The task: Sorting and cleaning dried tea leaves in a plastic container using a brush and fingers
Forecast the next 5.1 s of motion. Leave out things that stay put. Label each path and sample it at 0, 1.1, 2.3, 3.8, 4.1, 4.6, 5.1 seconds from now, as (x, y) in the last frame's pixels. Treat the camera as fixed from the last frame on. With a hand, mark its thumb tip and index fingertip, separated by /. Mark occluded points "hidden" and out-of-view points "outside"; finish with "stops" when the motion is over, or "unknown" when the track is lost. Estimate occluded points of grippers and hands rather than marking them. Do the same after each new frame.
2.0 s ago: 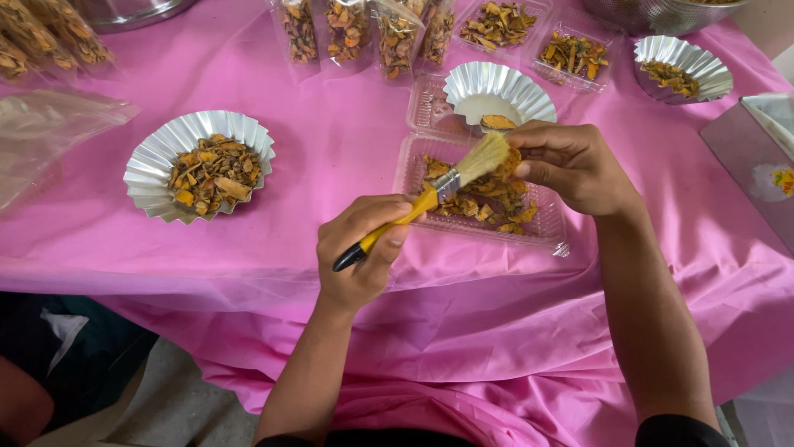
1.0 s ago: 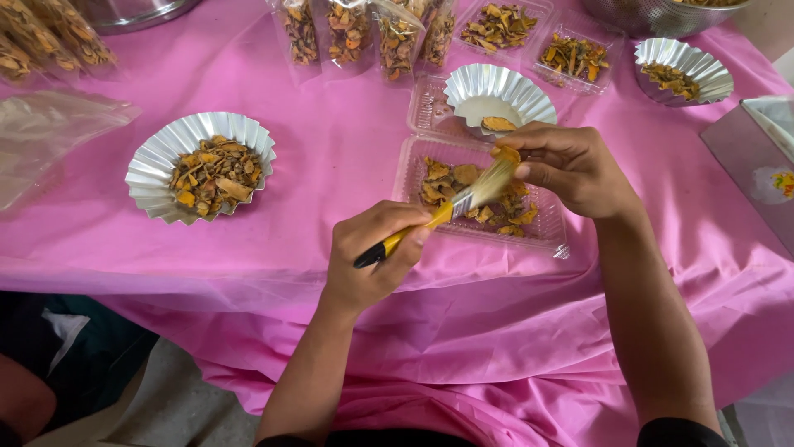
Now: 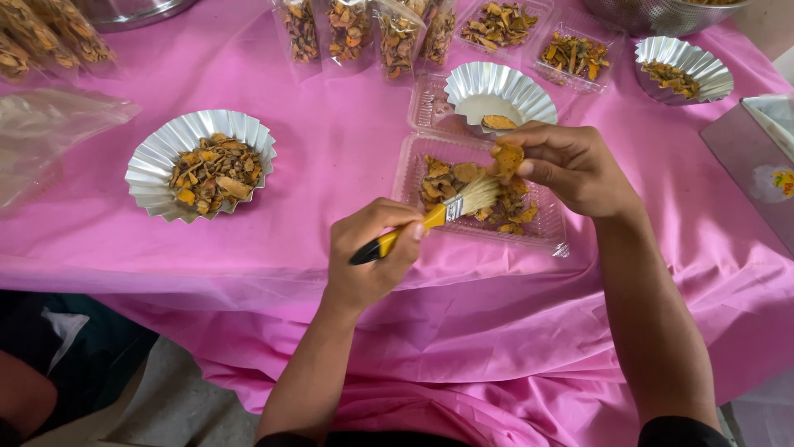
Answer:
yellow-handled paintbrush: (434, 217) (443, 209) (435, 200) (415, 202) (411, 198) (419, 200) (425, 217)
oval dried yellow-brown slice: hidden hidden hidden hidden (498, 131) (498, 155) (494, 157)
left hand: (420, 226)/(422, 227) (424, 230)/(424, 218) (417, 226)/(417, 213) (391, 219)/(394, 211) (390, 218)/(394, 208) (400, 221)/(401, 213) (405, 219)/(410, 227)
right hand: (516, 169)/(500, 142) (520, 177)/(521, 155) (513, 180)/(504, 144) (478, 181)/(472, 163) (513, 147)/(497, 121) (506, 166)/(485, 145) (509, 163)/(487, 154)

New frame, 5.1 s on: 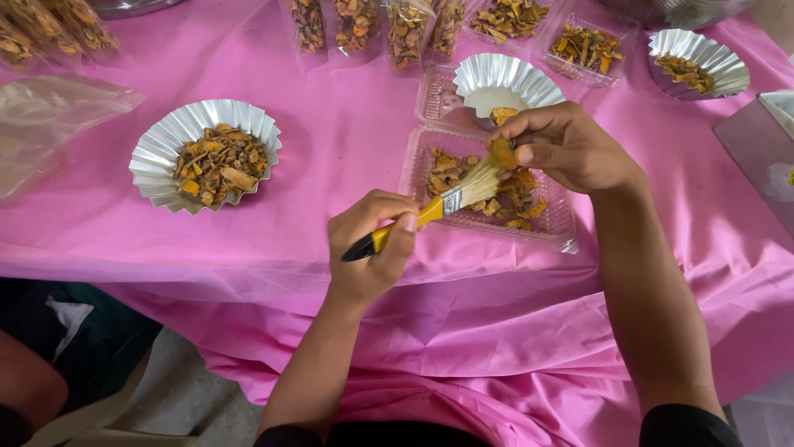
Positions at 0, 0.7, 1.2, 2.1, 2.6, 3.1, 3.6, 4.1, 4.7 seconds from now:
yellow-handled paintbrush: (432, 211) (432, 207) (437, 194) (425, 185) (427, 186) (424, 192) (425, 192) (427, 203) (432, 203)
oval dried yellow-brown slice: (502, 151) (508, 149) (511, 150) (494, 134) (506, 125) (490, 133) (501, 140) stops
left hand: (411, 213)/(416, 221) (411, 218)/(412, 216) (419, 212)/(420, 208) (409, 210)/(409, 192) (408, 212)/(409, 193) (407, 208)/(410, 200) (406, 217)/(407, 207) (410, 211)/(413, 212) (417, 211)/(419, 213)
right hand: (518, 157)/(495, 148) (520, 142)/(493, 136) (517, 147)/(488, 138) (496, 155)/(494, 89) (507, 136)/(494, 113) (502, 156)/(490, 118) (509, 146)/(489, 125) (513, 140)/(489, 128) (506, 145)/(488, 131)

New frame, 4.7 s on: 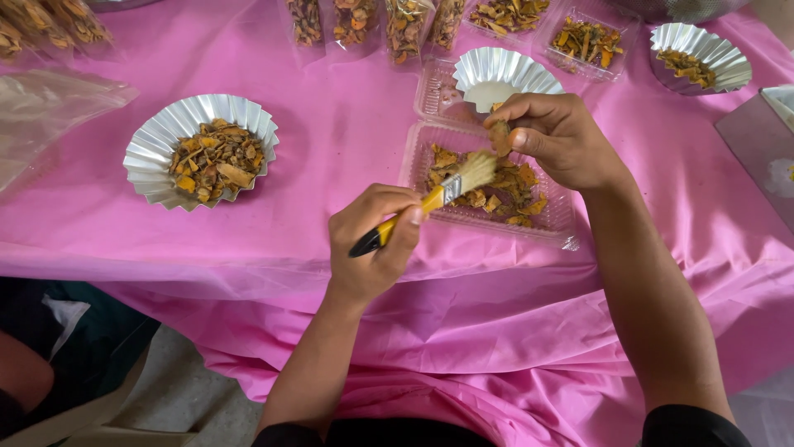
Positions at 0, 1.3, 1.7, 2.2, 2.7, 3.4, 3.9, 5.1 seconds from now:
yellow-handled paintbrush: (432, 200) (428, 201) (426, 190) (420, 190) (420, 192) (415, 191) (423, 193) (422, 190)
oval dried yellow-brown slice: (500, 137) (497, 141) (496, 120) (496, 95) stops
left hand: (417, 208)/(419, 210) (410, 205)/(410, 213) (405, 220)/(403, 203) (396, 216)/(396, 203) (399, 213)/(397, 207) (392, 208)/(392, 204) (405, 211)/(402, 207) (406, 207)/(405, 203)
right hand: (507, 142)/(488, 127) (506, 158)/(490, 124) (514, 91)/(518, 70) (504, 114)/(542, 151) (482, 172)/(520, 182) (499, 148)/(490, 141) (496, 156)/(486, 150) (497, 158)/(478, 137)

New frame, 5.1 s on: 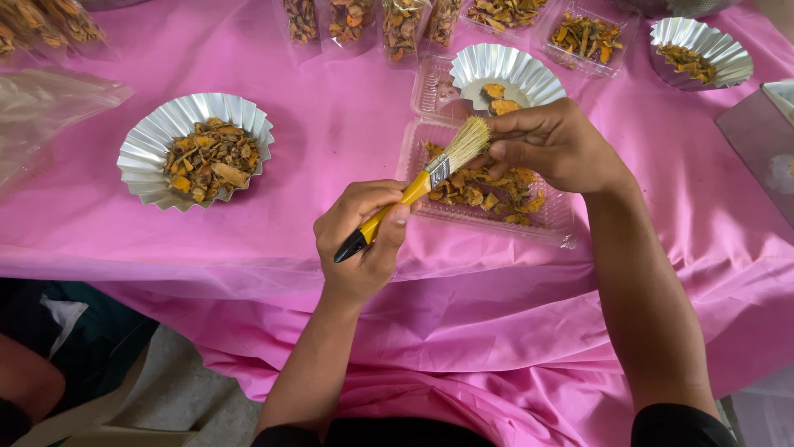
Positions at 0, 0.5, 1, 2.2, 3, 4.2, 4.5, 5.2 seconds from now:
yellow-handled paintbrush: (418, 187) (421, 193) (417, 197) (426, 186) (409, 188) (427, 182) (432, 192) (437, 197)
small dried brown piece: (485, 145) (487, 128) (483, 134) (499, 133) hidden hidden hidden hidden
left hand: (402, 205)/(401, 201) (406, 205)/(406, 205) (400, 206)/(399, 210) (411, 204)/(407, 199) (390, 204)/(387, 202) (420, 208)/(415, 197) (424, 213)/(422, 196) (435, 226)/(441, 201)
right hand: (495, 155)/(475, 133) (498, 131)/(488, 112) (490, 151)/(480, 130) (498, 144)/(485, 125) (495, 144)/(482, 139) (497, 137)/(491, 129) (504, 144)/(502, 121) (503, 136)/(496, 111)

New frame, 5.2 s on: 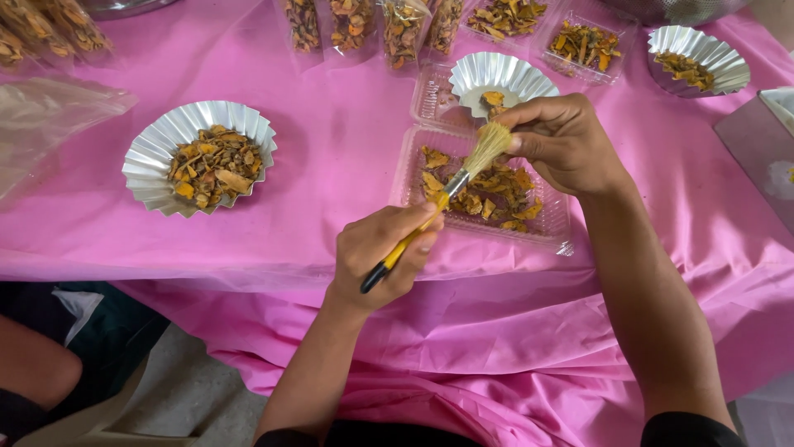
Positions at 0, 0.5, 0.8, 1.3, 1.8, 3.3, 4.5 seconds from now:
yellow-handled paintbrush: (438, 204) (425, 217) (423, 217) (431, 206) (420, 221) (409, 208) (411, 203)
elongated dried tan slice: (506, 144) (496, 146) (504, 147) (494, 153) (489, 151) (521, 102) (521, 102)
left hand: (437, 232)/(442, 208) (417, 233)/(424, 220) (414, 233)/(421, 221) (425, 224)/(427, 214) (409, 226)/(413, 228) (398, 218)/(399, 218) (400, 213)/(402, 217)
right hand: (504, 143)/(496, 119) (504, 150)/(493, 127) (506, 152)/(495, 126) (502, 161)/(489, 132) (501, 156)/(487, 137) (464, 189)/(480, 177) (476, 170)/(468, 149)

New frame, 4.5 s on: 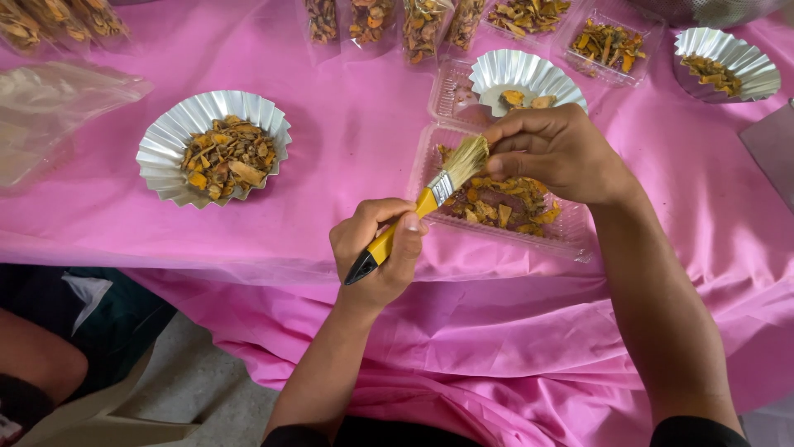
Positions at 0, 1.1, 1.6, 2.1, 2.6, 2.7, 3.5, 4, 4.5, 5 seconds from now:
yellow-handled paintbrush: (426, 202) (417, 210) (427, 202) (441, 202) (431, 195) (429, 192) (415, 169) (457, 108) (449, 117) (446, 121)
ragged dried orange piece: (485, 154) (485, 167) (491, 159) (499, 151) (495, 147) (496, 146) (527, 121) (560, 102) (547, 110) (550, 105)
left hand: (414, 212)/(415, 216) (403, 217)/(407, 223) (415, 219)/(417, 213) (433, 220)/(434, 216) (422, 216)/(425, 212) (423, 213)/(425, 206) (437, 189)/(449, 155) (529, 117)/(513, 64) (516, 111)/(496, 77) (511, 127)/(497, 97)
right hand: (492, 170)/(484, 149) (492, 171)/(476, 169) (501, 161)/(482, 150) (500, 156)/(485, 140) (503, 155)/(491, 140) (502, 149)/(490, 135) (544, 120)/(530, 111) (575, 99)/(554, 93) (563, 105)/(550, 93) (562, 106)/(547, 96)

